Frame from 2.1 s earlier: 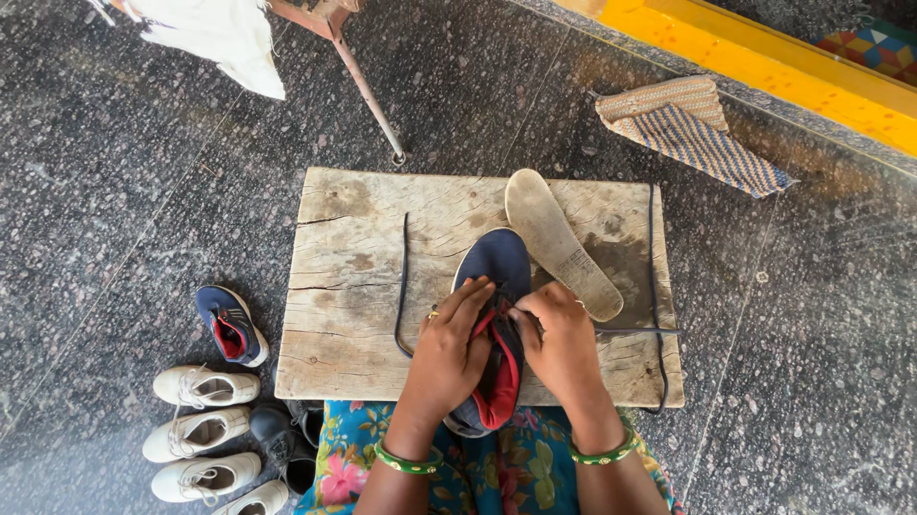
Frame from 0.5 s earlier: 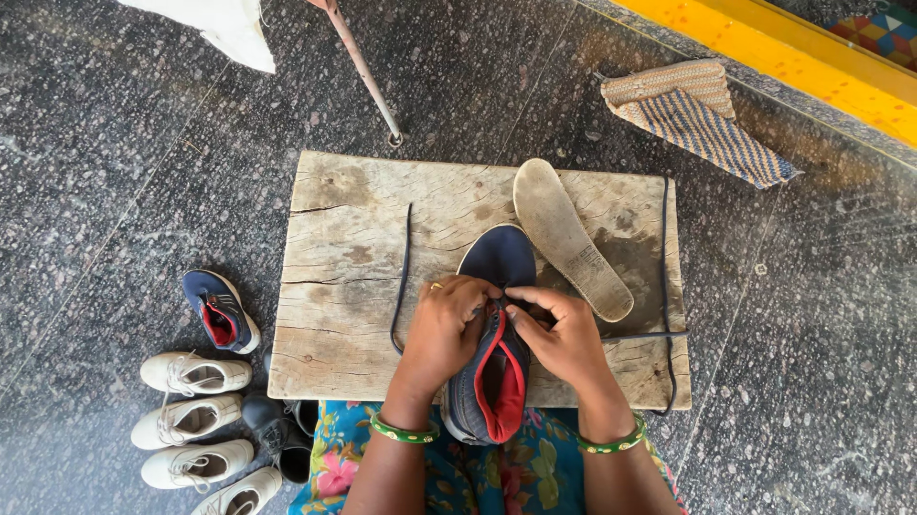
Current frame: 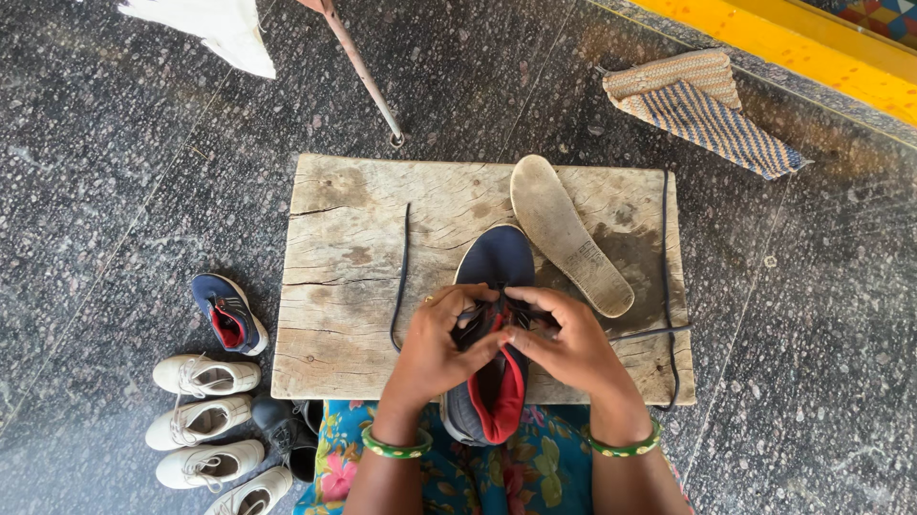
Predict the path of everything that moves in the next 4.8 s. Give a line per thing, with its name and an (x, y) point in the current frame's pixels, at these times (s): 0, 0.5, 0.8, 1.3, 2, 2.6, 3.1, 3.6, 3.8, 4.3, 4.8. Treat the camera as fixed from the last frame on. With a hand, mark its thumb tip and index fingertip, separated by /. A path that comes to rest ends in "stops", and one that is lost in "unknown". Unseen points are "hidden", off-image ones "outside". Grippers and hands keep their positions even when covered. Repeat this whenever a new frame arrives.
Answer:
dark navy shoelace: (503, 298) (508, 307) (553, 323) (616, 331) (503, 309) (486, 311) stops
left hand: (503, 338)/(486, 303) (498, 352)/(494, 310) (507, 347)/(477, 325) (505, 340)/(499, 324) (487, 354)/(490, 339) (500, 350)/(496, 351) (501, 348)/(496, 350) (499, 348)/(494, 355) (500, 347)/(497, 353) stops
right hand: (506, 334)/(510, 290) (509, 366)/(512, 308) (641, 347)/(639, 340) outside (607, 317)/(594, 297) (516, 322)/(500, 306) (506, 324)/(494, 315) (511, 320)/(496, 313) (506, 320)/(493, 311) stops

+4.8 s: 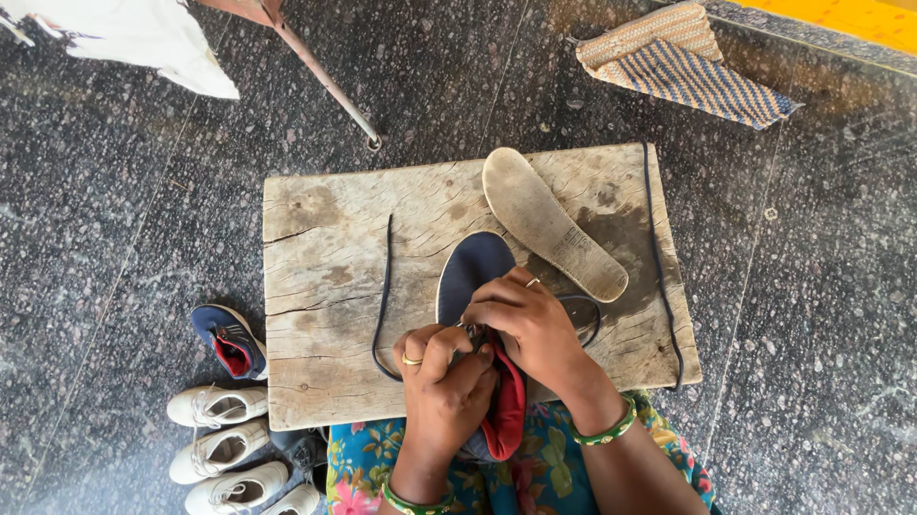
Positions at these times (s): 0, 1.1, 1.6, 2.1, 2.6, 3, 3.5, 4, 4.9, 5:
navy sneaker with red lining: (483, 338) (490, 343) (484, 340) (475, 340) (467, 339) (477, 330) (474, 336) (475, 324) (457, 345) (455, 348)
dark navy shoelace: (470, 326) (478, 319) (481, 314) (481, 304) (474, 313) (473, 360) (480, 324) (480, 293) (393, 332) (388, 332)
left hand: (490, 356)/(487, 360) (482, 351)/(474, 336) (467, 338)/(462, 329) (461, 325)/(453, 315) (454, 324)/(447, 312) (461, 319)/(454, 308) (461, 325)/(456, 312) (474, 323)/(468, 309) (339, 332)/(336, 319) (316, 331)/(314, 315)
right hand: (489, 322)/(473, 318) (485, 321)/(483, 319) (488, 345)/(490, 313) (491, 350)/(498, 334) (496, 400)/(509, 403) outside (499, 385)/(512, 363) (490, 378)/(503, 381) (492, 390)/(502, 391) (486, 396)/(500, 396)

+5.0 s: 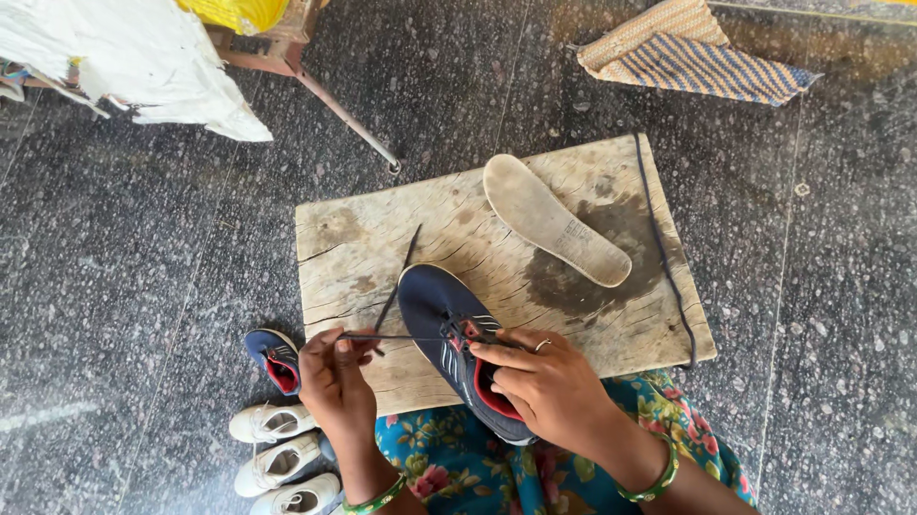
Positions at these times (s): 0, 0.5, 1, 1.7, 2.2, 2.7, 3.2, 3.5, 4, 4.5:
navy sneaker with red lining: (464, 348) (458, 361) (466, 355) (479, 352) (484, 350) (484, 351) (483, 349) (485, 349) (489, 350) (490, 358)
dark navy shoelace: (405, 338) (376, 371) (371, 389) (414, 351) (470, 337) (473, 329) (480, 332) (483, 334) (488, 331) (493, 338)
left hand: (341, 339)/(339, 325) (192, 425)/(186, 422) (215, 415)/(208, 397) (433, 337)/(409, 339) (489, 326)/(458, 316) (465, 336)/(456, 306) (474, 346)/(479, 305) (491, 338)/(494, 300) (486, 329)/(487, 299) (486, 341)/(496, 316)
right hand: (495, 390)/(508, 390) (481, 384)/(495, 372) (499, 351)/(499, 326) (509, 387)/(494, 374) (515, 377)/(516, 352) (513, 377)/(514, 354) (496, 403)/(515, 383) (512, 423)/(508, 407) (528, 388)/(521, 368) (526, 378)/(529, 364)

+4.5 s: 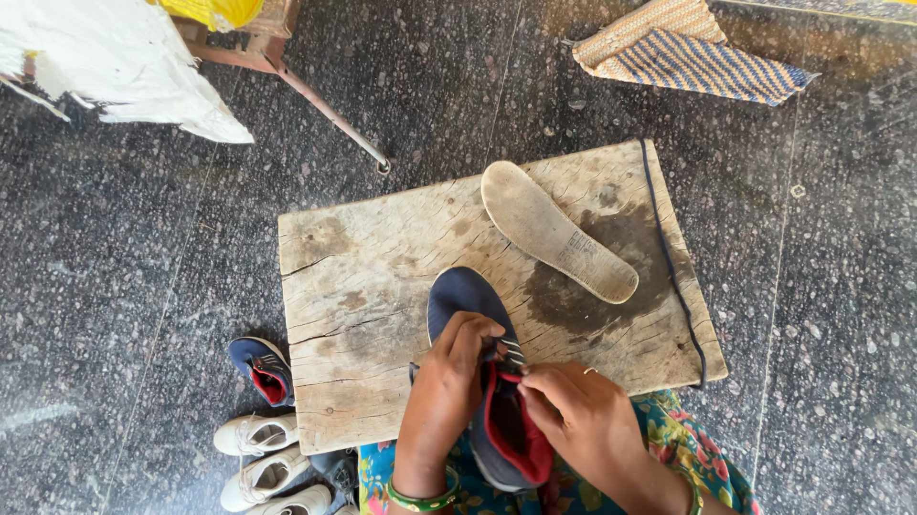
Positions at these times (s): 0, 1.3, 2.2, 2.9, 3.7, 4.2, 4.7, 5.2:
navy sneaker with red lining: (489, 372) (497, 375) (499, 377) (498, 381) (491, 388) (506, 399) (514, 404) (517, 396)
dark navy shoelace: (491, 352) (490, 340) (496, 339) (496, 344) (488, 356) (611, 430) (699, 386) (548, 381)
left hand: (484, 354)/(495, 329) (496, 344)/(495, 314) (497, 331)/(502, 324) (505, 343)/(502, 338) (480, 331)/(499, 327) (467, 329)/(497, 325) (468, 339)/(498, 336) (500, 376)/(503, 360)
right hand: (527, 392)/(530, 378) (526, 403)/(544, 409) (528, 375)/(547, 389) (519, 357)/(516, 351) (522, 362)/(531, 350) (744, 464)/(705, 441) outside (576, 421)/(579, 389)

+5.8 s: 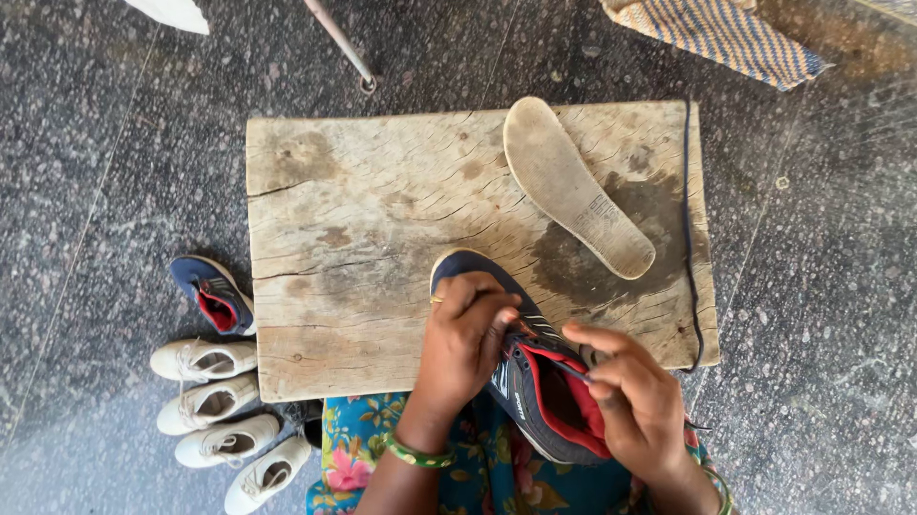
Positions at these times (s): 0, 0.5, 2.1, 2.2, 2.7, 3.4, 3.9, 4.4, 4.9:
navy sneaker with red lining: (520, 358) (517, 353) (524, 347) (520, 343) (509, 336) (517, 368) (514, 358) (515, 353) (518, 364)
dark navy shoelace: (552, 359) (547, 365) (614, 393) (630, 389) (777, 358) (527, 333) (520, 322) (518, 313) (520, 326)
left hand: (513, 314)/(512, 299) (534, 404)/(514, 342) (521, 330)/(517, 318) (520, 325)/(513, 314) (497, 324)/(488, 315) (498, 342)/(501, 331) (500, 344)/(502, 333) (484, 327)/(499, 314) (499, 334)/(495, 333)
right hand: (590, 378)/(594, 384) (567, 402)/(581, 401) (689, 425)/(697, 420) (772, 436)/(775, 432) outside (529, 373)/(531, 366) (526, 345)/(532, 340) (525, 335)/(540, 331) (527, 383)/(545, 338)

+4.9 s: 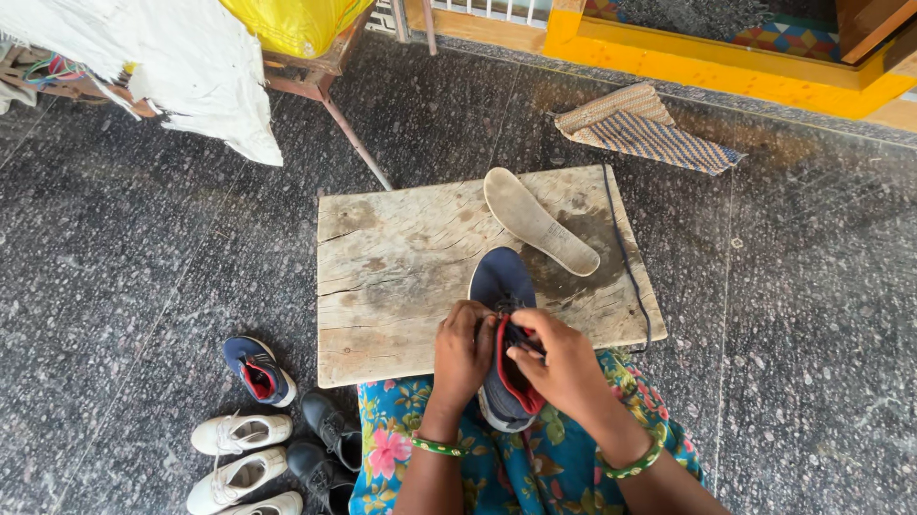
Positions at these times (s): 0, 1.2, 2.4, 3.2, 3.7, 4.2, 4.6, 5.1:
navy sneaker with red lining: (504, 336) (502, 328) (503, 326) (492, 336) (480, 316) (491, 321) stops
dark navy shoelace: (503, 308) (452, 307) (418, 338) (426, 332) (547, 340) (442, 328) (433, 321) (437, 315)
left hand: (490, 318)/(487, 317) (392, 305)/(415, 304) (474, 320)/(482, 310) (489, 337)/(483, 321) (469, 314)/(465, 304) (503, 434)/(513, 394) (497, 377)/(501, 363) (505, 342)/(504, 325)
right hand: (511, 348)/(519, 311) (525, 312)/(523, 297) (528, 324)/(521, 308) (571, 368)/(586, 370) (768, 416)/(768, 407) (553, 476)/(543, 455) (530, 353)/(540, 319) (522, 327)/(517, 315)

